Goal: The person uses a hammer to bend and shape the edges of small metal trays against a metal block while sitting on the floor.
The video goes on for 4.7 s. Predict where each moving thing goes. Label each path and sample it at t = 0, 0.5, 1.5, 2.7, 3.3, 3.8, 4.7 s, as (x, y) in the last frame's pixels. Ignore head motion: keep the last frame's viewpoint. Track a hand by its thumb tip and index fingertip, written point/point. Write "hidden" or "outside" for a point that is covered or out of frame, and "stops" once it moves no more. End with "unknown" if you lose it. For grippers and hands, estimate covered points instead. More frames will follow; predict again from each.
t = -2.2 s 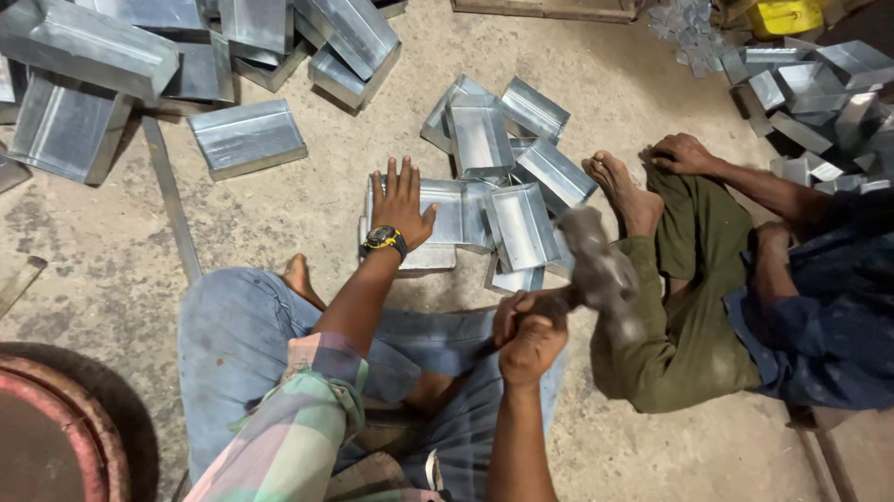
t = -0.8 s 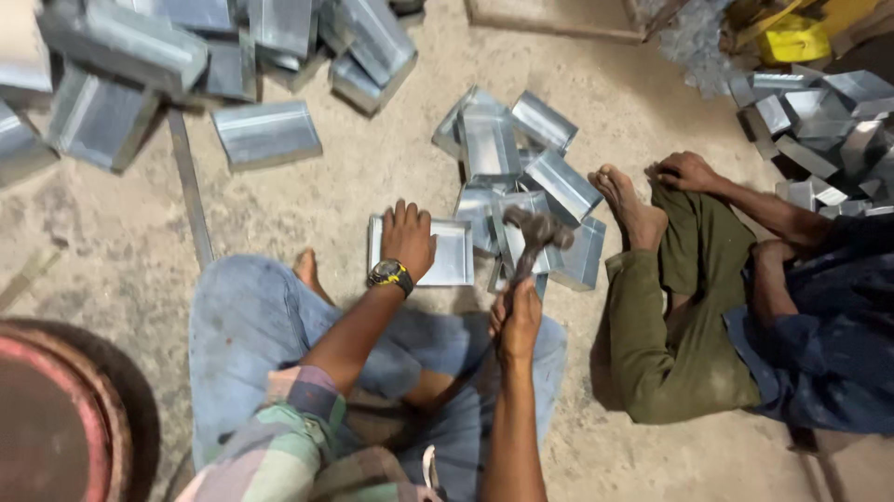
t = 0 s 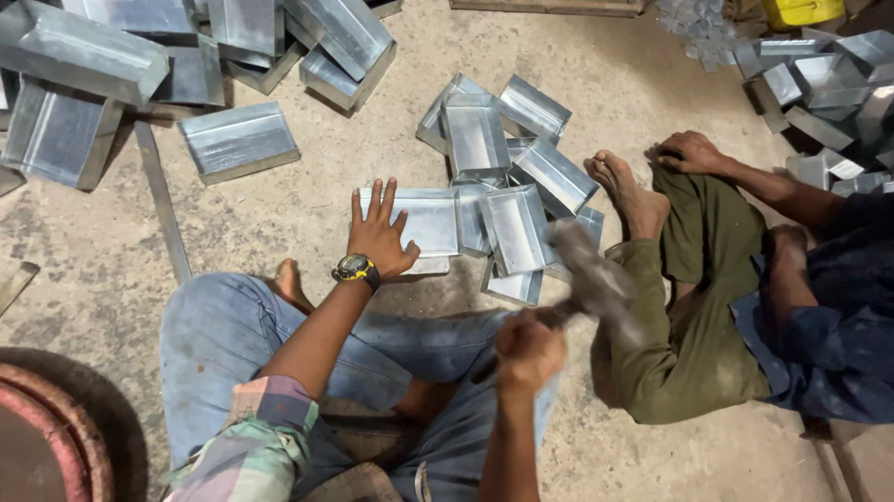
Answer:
ball-peen hammer: (576, 303) (472, 275) (475, 261) (504, 272) (494, 264) (586, 320) (439, 262)
rectangular sheet-metal tray: (408, 222) (401, 228) (403, 250) (400, 234) (399, 234) (407, 238) (424, 238)
left hand: (411, 247)/(401, 212) (409, 256)/(398, 217) (403, 217)/(399, 215) (402, 236)/(405, 217) (402, 230)/(406, 215) (351, 243)/(334, 200) (373, 245)/(364, 222)
right hand: (530, 336)/(526, 340) (473, 289)/(468, 297) (470, 277)/(466, 292) (495, 290)/(483, 307) (480, 287)/(474, 301) (546, 348)/(530, 343) (442, 284)/(440, 296)

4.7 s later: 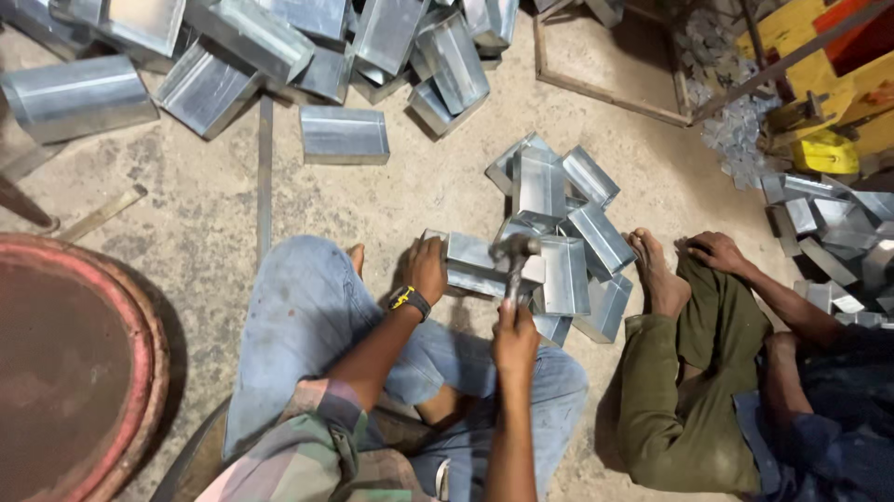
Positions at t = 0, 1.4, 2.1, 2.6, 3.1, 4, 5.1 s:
ball-peen hammer: (513, 279) (672, 330) (534, 296) (657, 307) (592, 313) (529, 292) (561, 300)
rectangular sheet-metal tray: (489, 261) (466, 253) (464, 251) (511, 262) (519, 266) (506, 254) (477, 258)
left hand: (442, 255)/(440, 233) (471, 254)/(472, 242) (470, 245)/(471, 238) (470, 281)/(467, 257) (469, 278)/(468, 259) (467, 273)/(464, 249) (482, 266)/(485, 248)
right hand: (513, 299)/(505, 310) (636, 362)/(638, 339) (529, 321)/(538, 303) (622, 357)/(679, 326) (560, 351)/(587, 319) (520, 331)/(535, 300) (550, 329)/(569, 304)

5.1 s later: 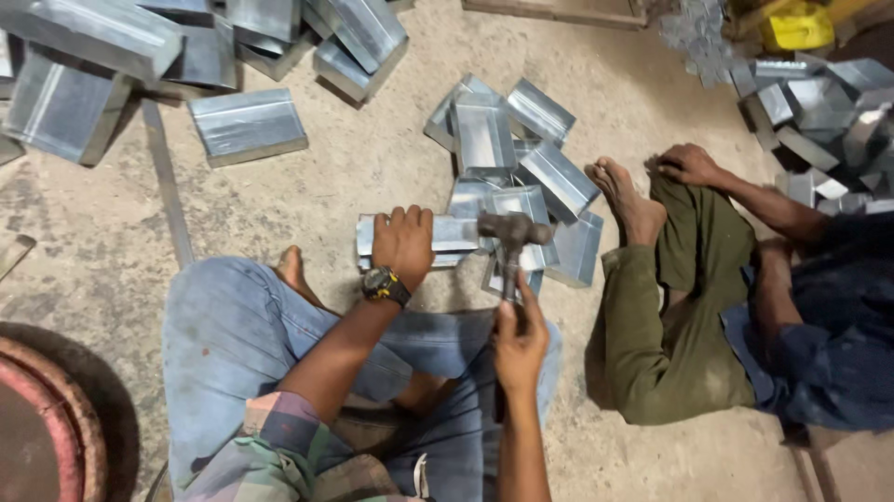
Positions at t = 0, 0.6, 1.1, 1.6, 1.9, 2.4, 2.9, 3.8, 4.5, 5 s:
ball-peen hammer: (510, 268) (465, 264) (483, 263) (557, 276) (500, 262) (510, 277) (569, 279) (424, 246) (458, 258) (437, 265)
rectangular sheet-metal tray: (418, 236) (454, 229) (451, 224) (411, 240) (414, 228) (419, 234) (445, 227) stops
left hand: (424, 243)/(424, 223) (428, 254)/(410, 223) (414, 251)/(405, 229) (419, 233)/(424, 221) (425, 225)/(429, 215) (401, 239)/(403, 204) (396, 243)/(383, 223) stops
right hand: (502, 301)/(519, 270) (485, 309)/(493, 274) (474, 314)/(490, 277) (539, 319)/(565, 286) (490, 300)/(507, 270) (501, 311)/(518, 282) (516, 328)/(570, 299) (432, 277)/(439, 234) (451, 305)/(466, 270) (435, 314)/(444, 279)

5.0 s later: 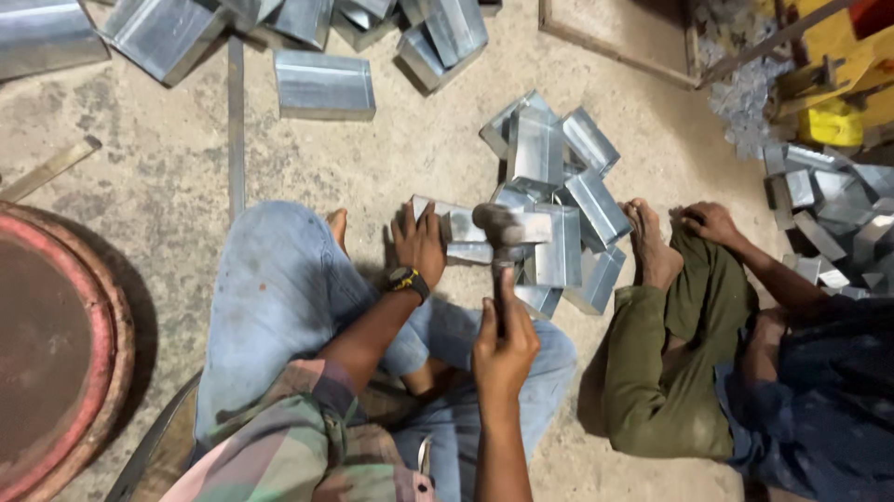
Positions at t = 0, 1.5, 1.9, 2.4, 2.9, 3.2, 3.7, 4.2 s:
ball-peen hammer: (501, 261) (619, 298) (539, 254) (646, 297) (569, 258) (574, 258) (504, 247) (472, 248)
rectangular sheet-metal tray: (499, 229) (486, 220) (482, 220) (482, 213) (486, 211) (501, 220) (497, 235) (491, 235)
left hand: (435, 236)/(433, 210) (436, 233)/(428, 195) (429, 224)/(424, 191) (471, 205)/(474, 198) (479, 204)/(480, 197) (456, 221)/(461, 190) (438, 236)/(439, 212) (434, 235)/(434, 215)
right hand: (489, 308)/(507, 276) (573, 298)/(589, 291) (519, 279)/(550, 258) (612, 332)/(663, 306) (546, 292)/(575, 263) (551, 295)/(582, 261) (488, 286)/(505, 260) (466, 285)/(481, 253)

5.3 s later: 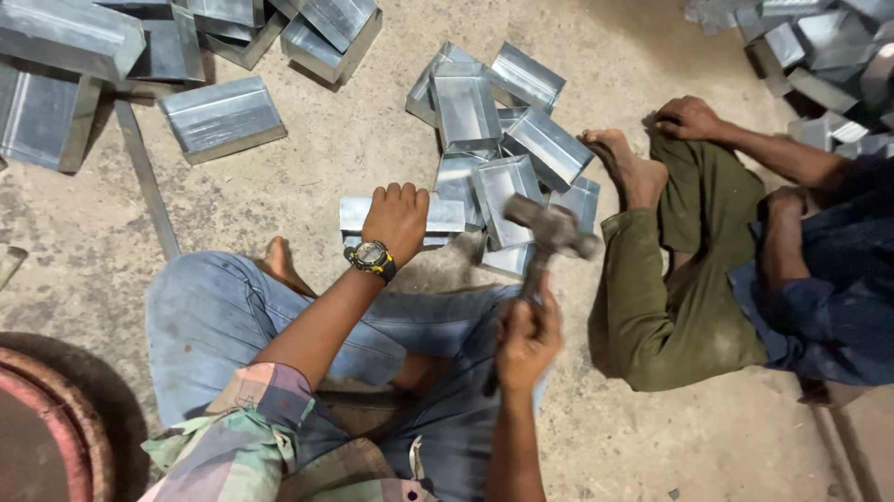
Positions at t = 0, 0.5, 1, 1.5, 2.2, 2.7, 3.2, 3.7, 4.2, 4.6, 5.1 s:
ball-peen hammer: (538, 268) (481, 257) (503, 258) (412, 253) (480, 230) (475, 246) (491, 259) (500, 270) (513, 289) (506, 280) (515, 265)
rectangular sheet-metal tray: (402, 218) (394, 224) (433, 204) (422, 217) (362, 220) (374, 224) hidden hidden hidden hidden hidden
rectangular sheet-metal tray: (508, 199) (508, 199) (508, 199) (508, 199) (508, 199) (508, 199) (508, 199) (508, 199) (489, 216) (386, 221) (389, 205)
left hand: (412, 218)/(414, 207) (410, 216)/(411, 207) (398, 230)/(377, 198) (397, 230)/(383, 209) (379, 213)/(381, 202) (377, 229)/(380, 197) outside (349, 163)/(339, 144) (476, 224)/(471, 223) (406, 259)/(404, 253) (402, 207)/(374, 166)
right hand: (518, 302)/(541, 275) (475, 287)/(490, 257) (482, 309)/(505, 270) (428, 293)/(437, 258) (474, 282)/(490, 248) (468, 279)/(483, 254) (479, 280)/(498, 263) (485, 290)/(504, 272) (496, 301)/(519, 285) (492, 297)/(512, 277) (485, 300)/(515, 275)

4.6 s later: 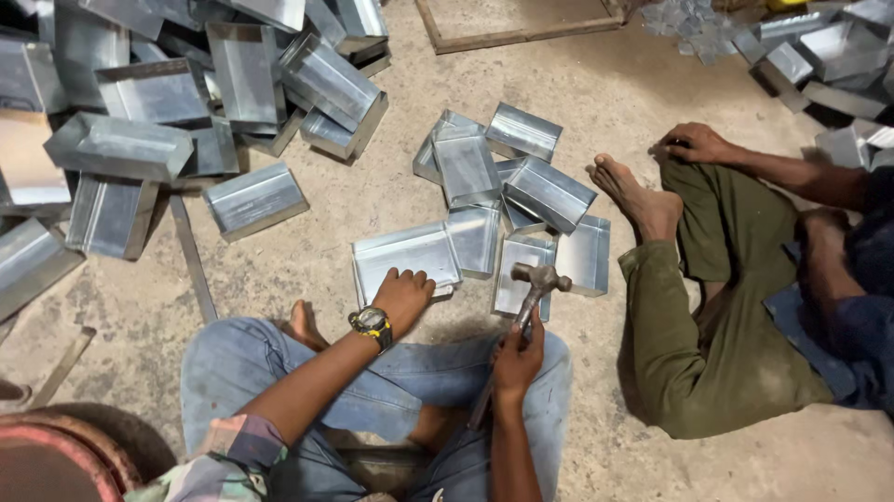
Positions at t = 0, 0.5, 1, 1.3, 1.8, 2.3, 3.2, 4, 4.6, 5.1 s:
ball-peen hammer: (527, 310) (518, 290) (508, 279) (458, 273) (497, 281) (517, 281) (496, 283) (507, 278) (466, 282) (483, 290)
rectangular sheet-metal tray: (407, 264) (412, 249) (414, 266) (412, 277) (438, 263) (410, 243) (412, 271) (421, 254) (402, 264) (405, 268)
left hand: (425, 297)/(423, 291) (419, 248)/(390, 214) (414, 279)/(395, 229) (411, 296)/(398, 242) (414, 276)/(413, 256) (419, 259)/(389, 210) (422, 295)/(404, 258) (398, 239)/(403, 232) (398, 270)/(395, 253) (401, 272)/(397, 256)
right hand: (513, 328)/(533, 307) (491, 328)/(519, 300) (496, 323)/(516, 293) (464, 297)/(475, 268) (492, 311)/(506, 285) (495, 317)/(517, 293) (490, 330)/(501, 305) (500, 310)/(515, 288) (464, 309)/(476, 281) (479, 323)/(494, 290)

